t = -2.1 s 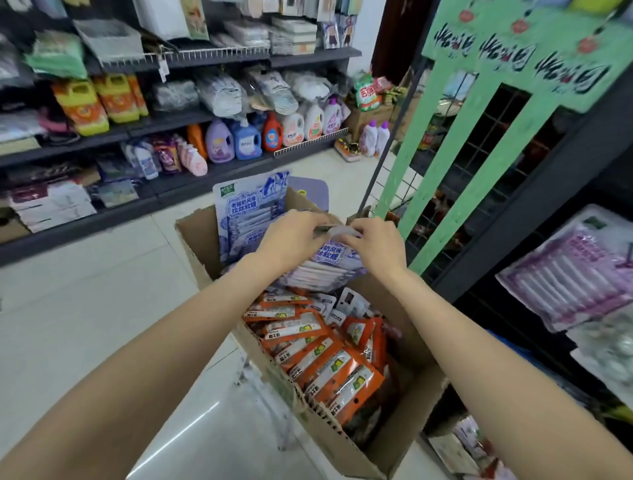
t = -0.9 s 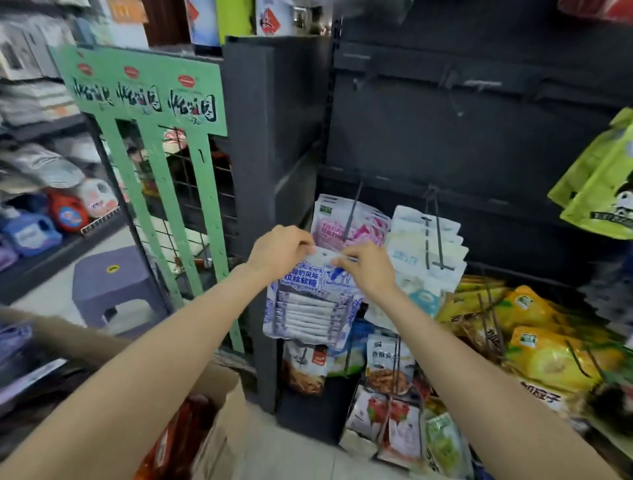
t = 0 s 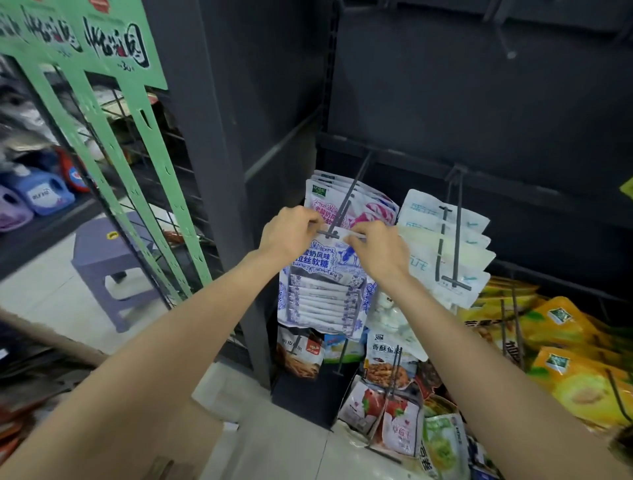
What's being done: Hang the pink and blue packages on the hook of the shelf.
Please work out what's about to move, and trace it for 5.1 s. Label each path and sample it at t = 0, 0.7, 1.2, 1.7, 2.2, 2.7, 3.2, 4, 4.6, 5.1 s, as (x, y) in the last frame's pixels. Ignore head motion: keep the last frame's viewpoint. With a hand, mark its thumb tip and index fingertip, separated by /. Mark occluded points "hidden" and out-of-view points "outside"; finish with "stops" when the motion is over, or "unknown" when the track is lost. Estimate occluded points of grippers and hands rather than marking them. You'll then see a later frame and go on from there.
blue and white candy package: (324, 285) (335, 250) (336, 251) (336, 251) (336, 251) (336, 251) (336, 251) (336, 251) hidden hidden
pink and white candy package: hidden hidden hidden outside outside outside (133, 235) (324, 280) (328, 259) (331, 255)
left hand: (314, 225)/(322, 224) (323, 190)/(334, 190) (280, 201)/(289, 194) outside outside outside (45, 135)/(74, 153) (307, 230)/(305, 245) (318, 200)/(324, 200) (318, 185)/(325, 176)
right hand: (348, 231)/(349, 236) (382, 211)/(364, 200) (308, 176)/(295, 171) (15, 336)/(16, 324) outside outside (144, 164)/(161, 205) (341, 232)/(342, 258) (382, 224)/(368, 219) (364, 198)/(357, 184)

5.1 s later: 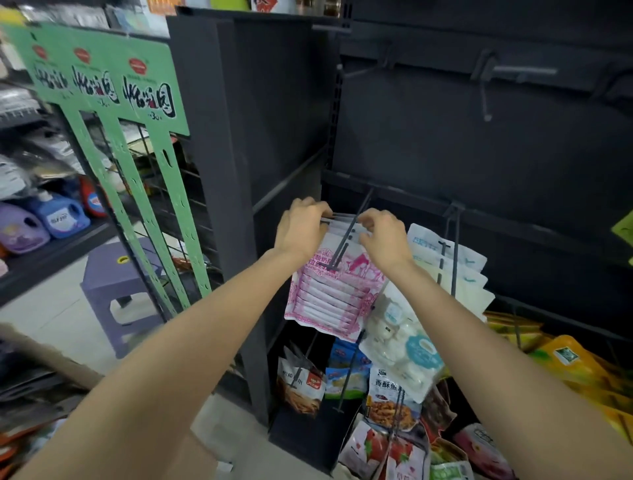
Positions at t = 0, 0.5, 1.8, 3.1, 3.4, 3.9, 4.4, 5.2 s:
pink and white candy package: (333, 285) (353, 274) (353, 274) (353, 274) hidden hidden hidden hidden
blue and white candy package: outside outside outside (296, 331) (318, 312) (325, 300) (326, 295) (343, 277)
left hand: (321, 219)/(328, 210) (133, 275)/(149, 268) outside (289, 267)/(288, 273) (309, 252)/(308, 257) (306, 248)/(315, 244) (312, 231)/(316, 225) (140, 271)/(153, 266)
right hand: (364, 232)/(358, 218) (159, 282)/(150, 275) outside (327, 282)/(324, 301) (344, 263)/(349, 286) (381, 272)/(367, 259) (378, 256)/(368, 237) (163, 265)/(159, 261)

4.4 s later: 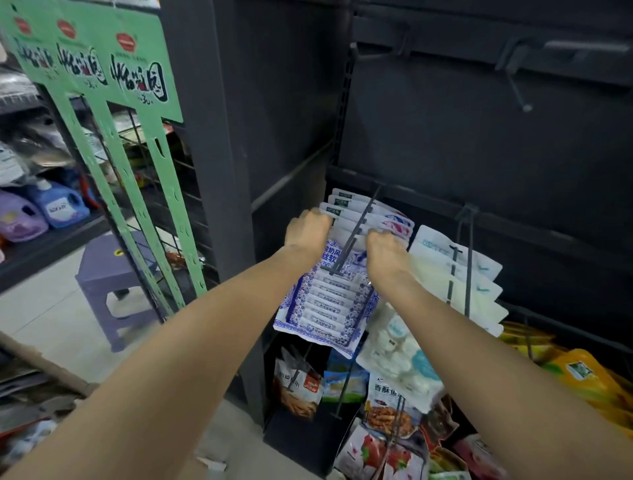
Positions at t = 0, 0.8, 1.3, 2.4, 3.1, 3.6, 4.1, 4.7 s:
blue and white candy package: (328, 299) (347, 279) (347, 279) (347, 279) (347, 279) hidden hidden hidden
blue and white candy package: outside outside outside outside (285, 352) (326, 310) (336, 302) (331, 308)
left hand: (315, 231)/(320, 225) (127, 271)/(142, 266) outside outside (250, 280)/(268, 284) (297, 255)/(300, 264) (302, 243)/(311, 244) (300, 247)/(314, 228)
right hand: (385, 260)/(375, 240) (151, 266)/(148, 261) outside outside (328, 312)/(326, 317) (360, 270)/(358, 279) (376, 255)/(366, 247) (363, 243)/(351, 228)

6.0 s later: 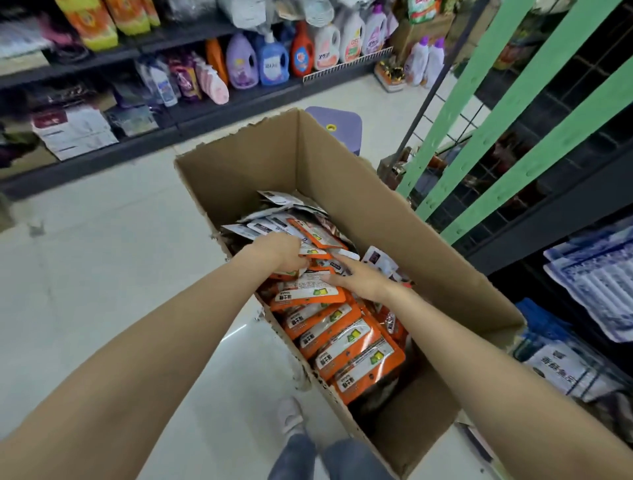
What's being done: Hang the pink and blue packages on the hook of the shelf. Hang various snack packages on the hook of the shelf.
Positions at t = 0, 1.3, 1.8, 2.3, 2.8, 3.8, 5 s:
white and pink chocolate candy pouch: hidden (272, 209) (352, 172) outside hidden hidden hidden
left hand: (311, 259)/(294, 246) (274, 201)/(261, 209) (331, 144)/(330, 117) outside unknown
right hand: (317, 275)/(327, 250) (307, 258)/(302, 232) (361, 179)/(361, 196) outside unknown

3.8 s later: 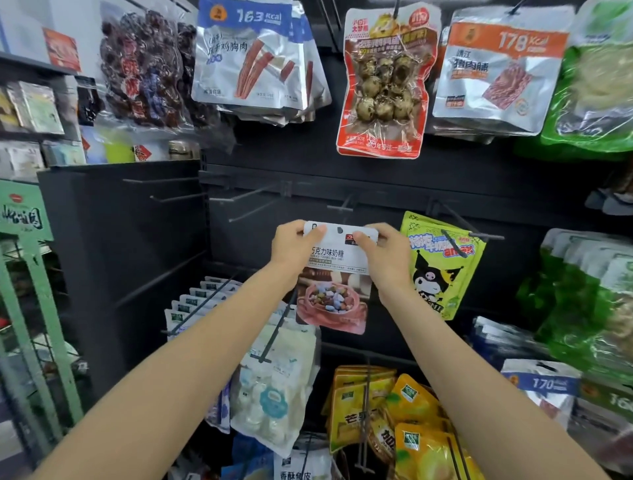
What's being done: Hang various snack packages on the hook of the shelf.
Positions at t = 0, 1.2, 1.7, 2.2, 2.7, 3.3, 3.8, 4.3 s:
white and pink chocolate candy pouch: (336, 277) (346, 239) stops
left hand: (321, 227)/(319, 238) (311, 224)/(312, 210) (58, 399)/(72, 393) outside outside outside outside outside
right hand: (355, 232)/(355, 232) (337, 242)/(335, 235) (99, 389)/(90, 393) outside outside outside outside outside

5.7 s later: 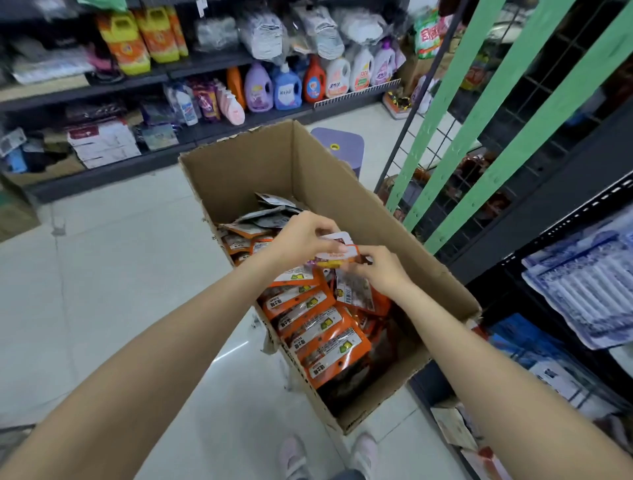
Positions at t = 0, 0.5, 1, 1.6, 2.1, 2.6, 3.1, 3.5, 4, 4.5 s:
white and pink chocolate candy pouch: (334, 249) (341, 245) (389, 237) outside hidden hidden hidden hidden outside hidden
left hand: (345, 247)/(337, 250) (358, 214)/(337, 227) (412, 196)/(404, 197) outside unknown
right hand: (340, 264)/(339, 253) (354, 277)/(359, 249) (410, 218)/(418, 247) outside unknown

